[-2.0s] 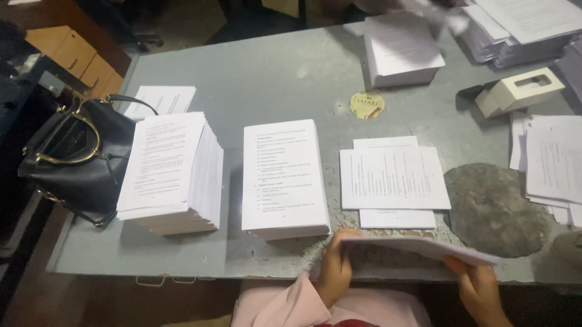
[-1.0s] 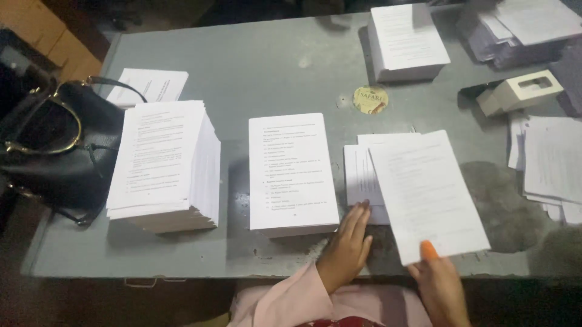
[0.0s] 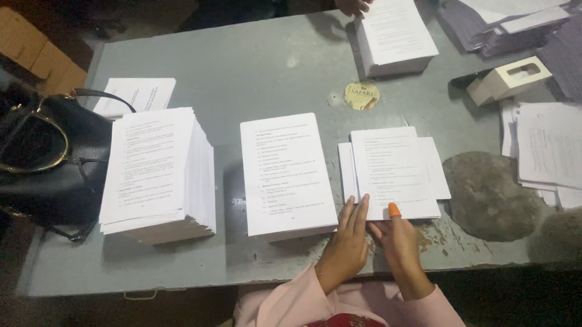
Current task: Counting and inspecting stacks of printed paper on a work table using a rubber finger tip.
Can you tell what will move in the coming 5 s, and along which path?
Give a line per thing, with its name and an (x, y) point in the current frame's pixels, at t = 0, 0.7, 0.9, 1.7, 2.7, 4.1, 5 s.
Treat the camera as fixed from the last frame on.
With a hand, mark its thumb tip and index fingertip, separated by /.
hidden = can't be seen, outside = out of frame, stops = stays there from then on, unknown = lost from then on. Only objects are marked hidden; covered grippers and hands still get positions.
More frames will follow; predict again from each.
sheaf of printed pages with numbered list: (286, 174) (286, 174) (286, 174) (287, 160) (289, 162) stops
left hand: (359, 241)/(367, 202) (358, 271)/(382, 265) (295, 231)/(303, 210) (282, 196)/(283, 179) (280, 198)/(282, 186) (286, 201)/(290, 185) (294, 203)/(291, 184)
right hand: (391, 205)/(379, 203) (418, 228)/(412, 223) (362, 228)/(354, 199) (337, 190)/(339, 159) (336, 218)/(305, 168) (335, 212)/(307, 173) (322, 203)/(309, 176)

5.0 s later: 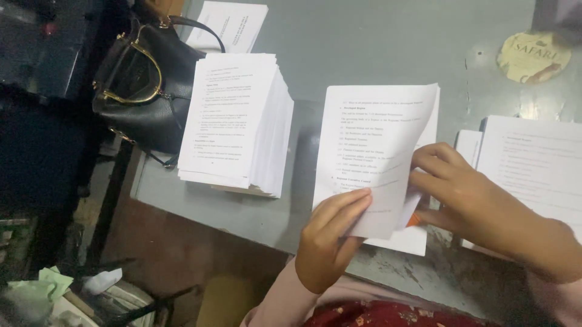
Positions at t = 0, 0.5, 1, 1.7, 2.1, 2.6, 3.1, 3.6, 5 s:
left hand: (365, 222)/(369, 198) (345, 217)/(364, 195) (335, 210)/(362, 210) (343, 213)/(356, 192) (343, 218)/(356, 193) (346, 217)/(366, 199) (396, 256)/(372, 202) (345, 215)/(363, 197) (346, 222)/(368, 201)
right hand: (404, 224)/(396, 185) (448, 209)/(454, 158) (414, 235)/(390, 200) (425, 241)/(390, 193) (413, 241)/(387, 204) (418, 229)/(398, 183) (405, 215)/(389, 171) (413, 241)/(398, 192) (410, 221)/(397, 192)

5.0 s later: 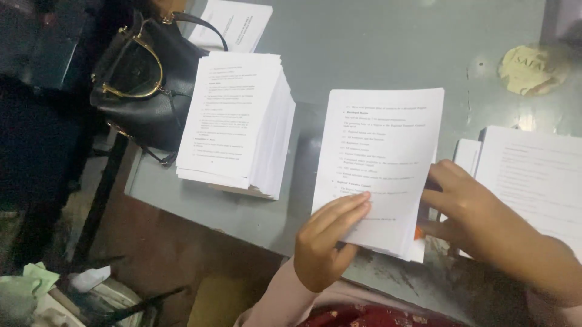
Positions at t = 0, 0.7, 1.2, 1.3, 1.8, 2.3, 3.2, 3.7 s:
left hand: (346, 228)/(369, 207) (339, 229)/(366, 208) (389, 264)/(370, 207) (338, 233)/(367, 207) (351, 221)/(362, 205) (338, 220)/(359, 203) (362, 235)/(367, 208) (353, 221)/(363, 205)
right hand: (409, 229)/(397, 199) (430, 236)/(437, 195) (412, 219)/(406, 199) (422, 210)/(420, 190) (406, 228)/(405, 208) (421, 240)/(402, 199) (411, 210)/(416, 187) (407, 229)/(395, 193)

